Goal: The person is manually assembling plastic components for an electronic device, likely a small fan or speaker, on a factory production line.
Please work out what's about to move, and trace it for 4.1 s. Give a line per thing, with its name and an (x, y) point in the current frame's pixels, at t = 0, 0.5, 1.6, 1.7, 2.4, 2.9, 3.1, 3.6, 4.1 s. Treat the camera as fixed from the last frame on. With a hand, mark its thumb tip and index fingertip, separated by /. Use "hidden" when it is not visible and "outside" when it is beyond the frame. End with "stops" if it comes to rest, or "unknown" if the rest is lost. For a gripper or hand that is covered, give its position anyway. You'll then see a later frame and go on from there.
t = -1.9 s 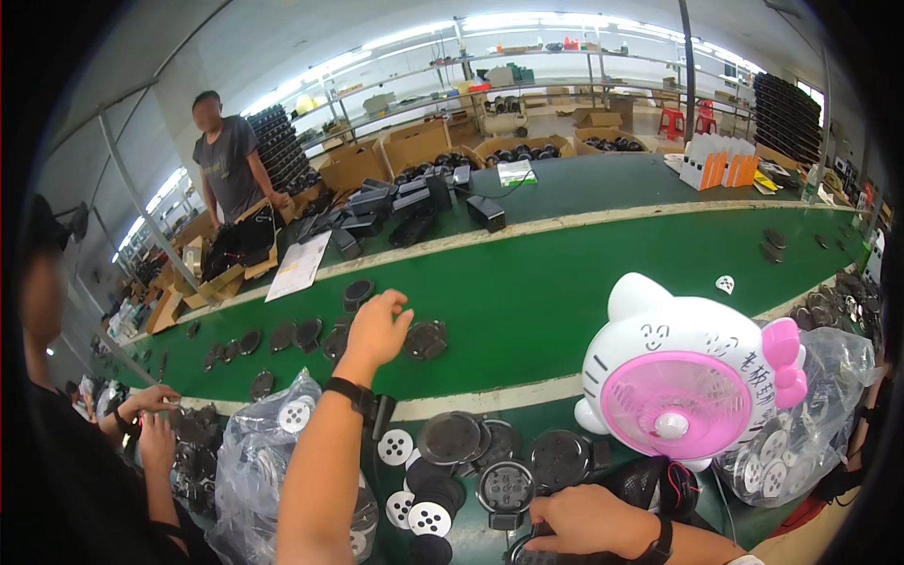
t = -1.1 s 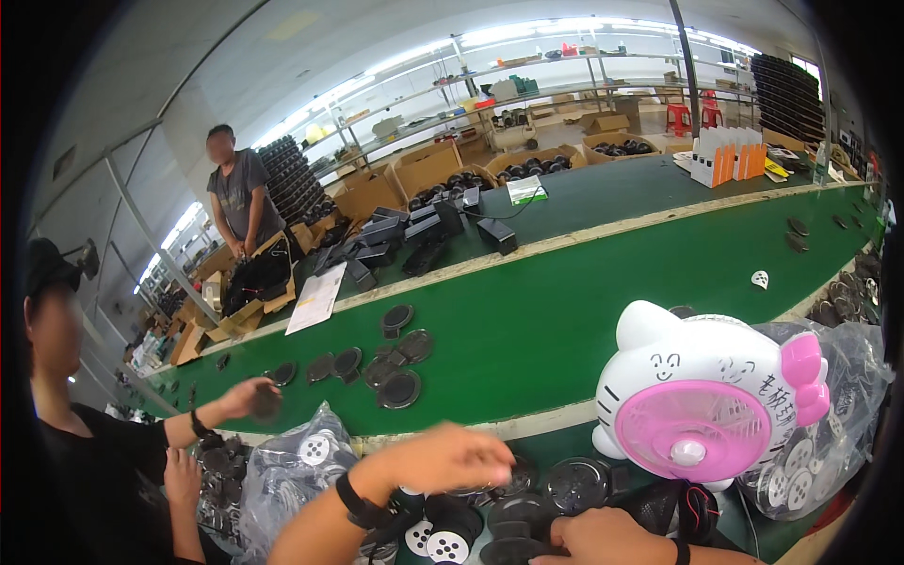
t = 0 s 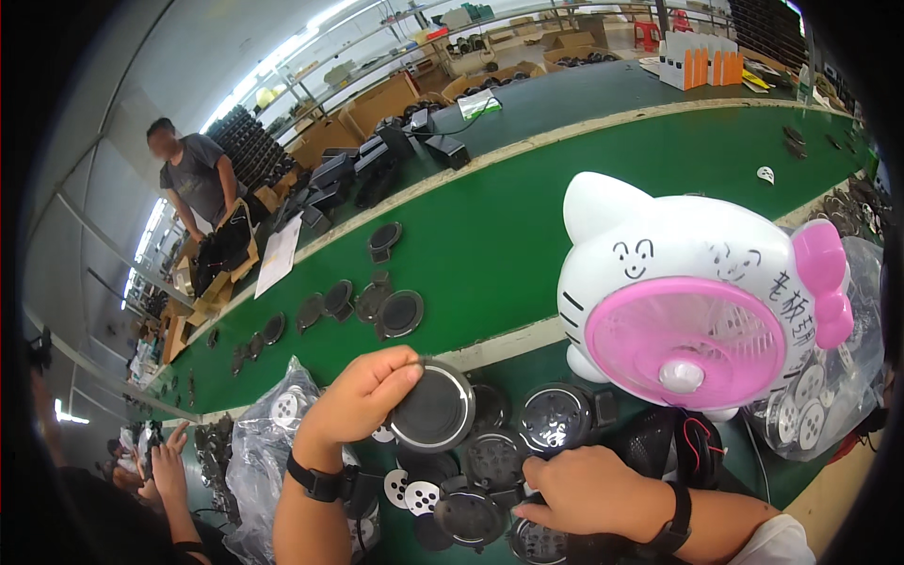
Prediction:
smoky round plastic cover: (431, 407) (543, 237) stops
smoky round plastic cover: (401, 312) (401, 312) (423, 275) (418, 278) (498, 253) stops
smoky round plastic cover: (373, 301) (373, 301) hidden hidden (428, 311) (443, 398) stops
smoky round plastic cover: hidden hidden (260, 295) (260, 295) (260, 295) (260, 295) (260, 295) (260, 295) (418, 257)
left hand: (411, 362)/(407, 381) (376, 283)/(377, 272) (415, 300)/(409, 273) (408, 296)/(403, 271) (437, 284)/(438, 292) (492, 288)/(483, 278) (482, 324)/(471, 313) (430, 327)/(437, 330) (431, 268)/(414, 245)
right hand: (523, 511)/(548, 484) (530, 510)/(550, 488) (531, 505)/(553, 484) (530, 505)/(552, 483) (530, 507)/(553, 483) (528, 507)/(552, 484) (526, 506)/(550, 482) (538, 465)/(545, 445) (530, 550)/(522, 520)

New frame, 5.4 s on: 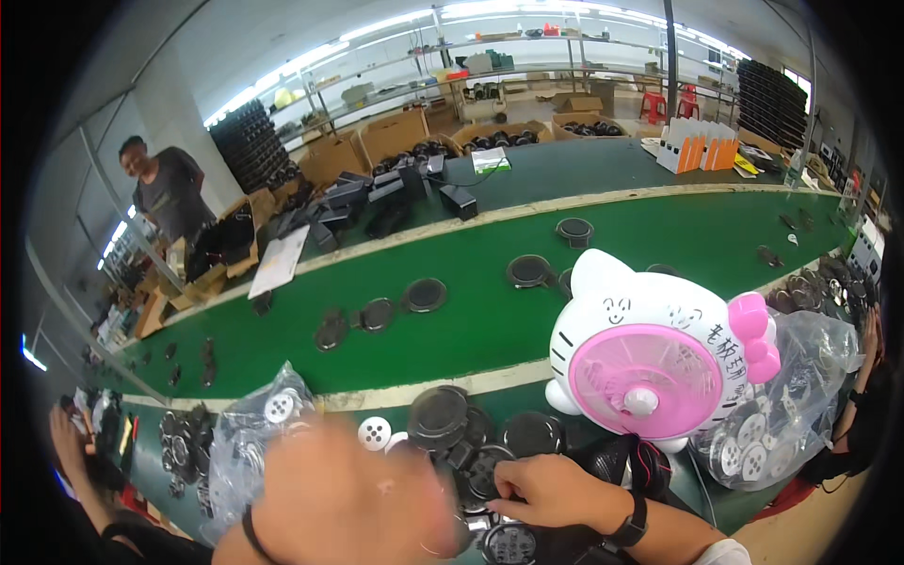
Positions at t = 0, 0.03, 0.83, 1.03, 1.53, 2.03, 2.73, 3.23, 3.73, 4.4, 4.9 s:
smoky round plastic cover: (377, 314) (377, 314) (352, 296) (330, 272) (503, 455) (514, 470) hidden hidden (515, 467) stops
smoky round plastic cover: (329, 333) (329, 333) (350, 349) (352, 351) (435, 537) stops
smoky round plastic cover: (439, 530) (439, 530) (439, 530) (439, 530) (439, 530) (439, 530) (499, 495) (462, 518) hidden hidden hidden
black round adhesive pad: (406, 505) (406, 505) (406, 505) (406, 505) (406, 505) (406, 505) (409, 505) (405, 496) (465, 522) (466, 501) hidden
left hand: (413, 475)/(421, 456) (391, 388)/(401, 381) (355, 295)/(348, 312) (317, 278)/(352, 296) (494, 462)/(464, 446) outside (402, 482)/(393, 470) (402, 504)/(380, 489) (464, 525)/(433, 504) (473, 517)/(457, 511) (489, 514)/(475, 508)
right hand: (495, 508)/(512, 493) (496, 508)/(512, 493) (495, 508)/(513, 495) (495, 506)/(518, 494) (554, 418)/(554, 390) (513, 463)/(517, 444) (491, 530)/(480, 431) (466, 534)/(476, 516) (471, 491)/(438, 489) (472, 527)/(452, 469) (472, 454)/(485, 429)

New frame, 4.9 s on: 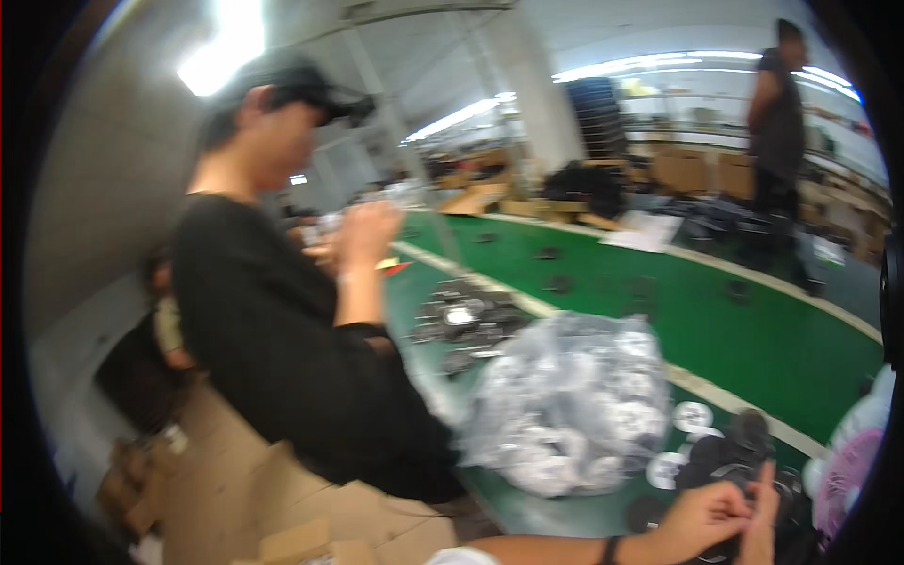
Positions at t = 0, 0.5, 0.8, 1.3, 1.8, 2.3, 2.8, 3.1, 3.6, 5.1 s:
black round adhesive pad: hidden hidden hidden (741, 520) (745, 518) (763, 513) outside hidden hidden (710, 523)
white perforated backing paper: hidden hidden hidden hidden hidden (749, 511) (689, 544) outside outside hidden
left hand: (743, 527)/(738, 516) (736, 528)/(730, 517) (725, 533)/(721, 509) (728, 536)/(726, 514) (730, 536)/(727, 516) (730, 515)/(727, 492) outside/(678, 556) outside outside (705, 550)/(729, 511)
right hand: (757, 474)/(754, 469) (749, 502)/(753, 477) (751, 519)/(751, 479) (765, 513)/(749, 477) (775, 515)/(758, 472) (784, 501)/(764, 474) outside/(742, 557) unknown

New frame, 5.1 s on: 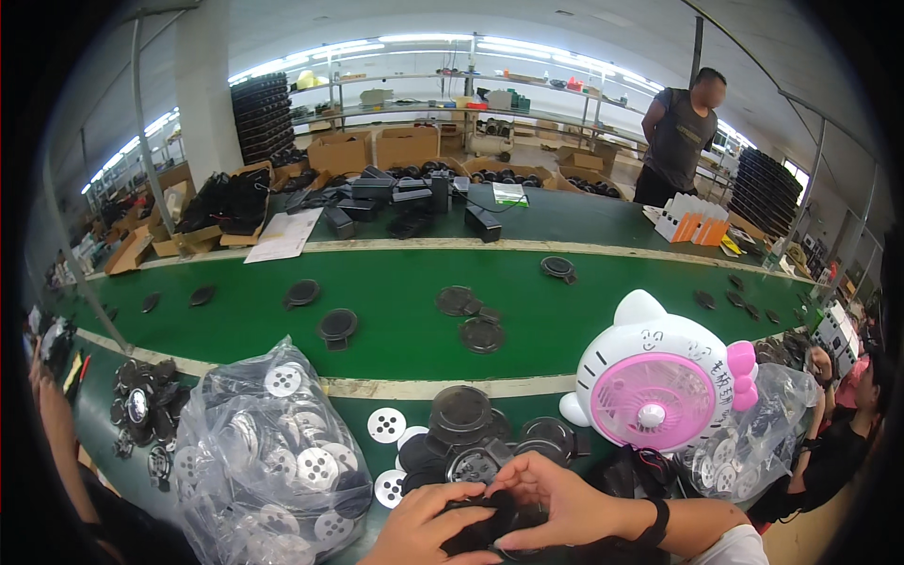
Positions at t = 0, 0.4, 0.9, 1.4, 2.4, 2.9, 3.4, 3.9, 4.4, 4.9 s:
black round adhesive pad: (477, 523) (443, 522) (414, 474) (407, 482) (438, 523) (422, 513) (445, 500) (456, 499) (445, 509) (490, 531)
smoky round plastic cover: (480, 333) (480, 333) (511, 328) (476, 330) (536, 482) (532, 494) (550, 518) (547, 520) (552, 498) (527, 509)
left hand: (495, 551)/(485, 515) (465, 541)/(455, 490) (436, 498)/(399, 439) (434, 493)/(397, 441) (433, 563)/(421, 477) (412, 551)/(419, 471) (460, 540)/(434, 473) (474, 526)/(448, 470) (448, 537)/(418, 478) (484, 552)/(461, 512)
right hand: (504, 542)/(496, 481) (464, 539)/(450, 449) (497, 339)/(522, 320) (490, 322)/(486, 318) (563, 473)/(516, 420) (587, 442)/(504, 425) (554, 528)/(511, 454) (548, 529)/(506, 452) (587, 466)/(506, 435) (550, 494)/(470, 470)

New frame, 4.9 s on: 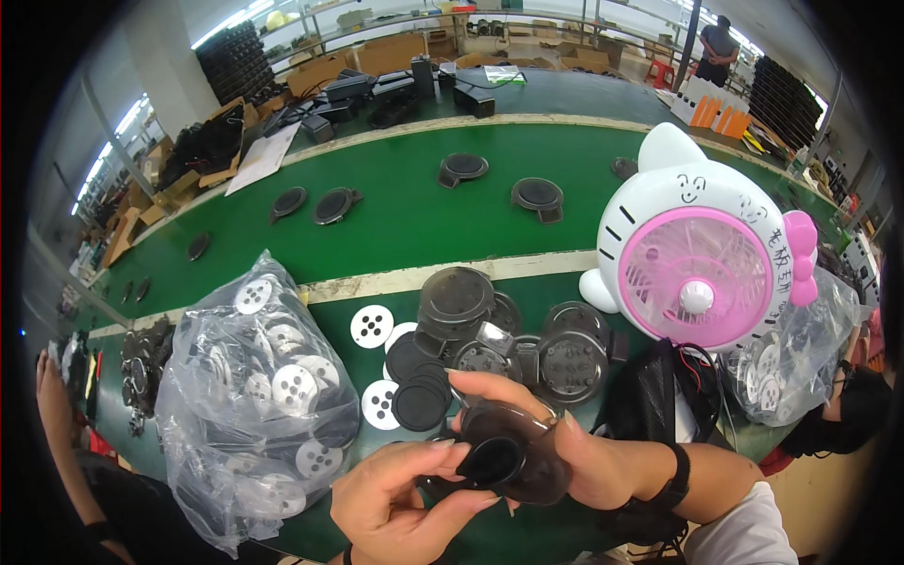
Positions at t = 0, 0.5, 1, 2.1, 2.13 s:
smoky round plastic cover: (516, 452) (512, 450) (501, 442) (494, 460) (496, 461)
left hand: (484, 491)/(446, 436) (484, 485)/(451, 436) (499, 480)/(462, 437) (456, 462)/(434, 447) (457, 461)/(435, 453)
right hand: (569, 409)/(460, 375) (559, 407)/(461, 377) (538, 417)/(458, 381) (500, 502)/(450, 403) (500, 505)/(449, 403)

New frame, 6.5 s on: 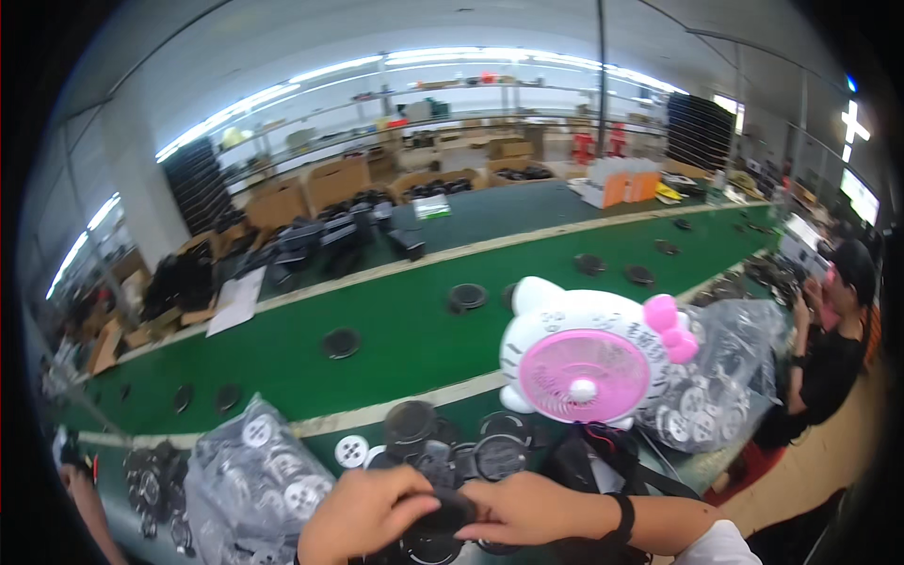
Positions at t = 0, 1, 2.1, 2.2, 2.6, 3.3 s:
black round adhesive pad: (446, 511) (397, 423) stops
smoky round plastic cover: (446, 511) (397, 423) stops
round pad with white backing: (352, 451) (351, 446) (407, 491) stops
left hand: (427, 509)/(418, 495) (347, 459)/(349, 447) (445, 502)/(434, 497) (443, 501)/(430, 497) (435, 503)/(426, 493) (430, 506)/(414, 506)
right hand: (463, 535)/(467, 508) (396, 447)/(390, 398) (443, 493)/(419, 454) (442, 497)/(417, 472) (445, 495)/(420, 472) (446, 514)/(418, 467)

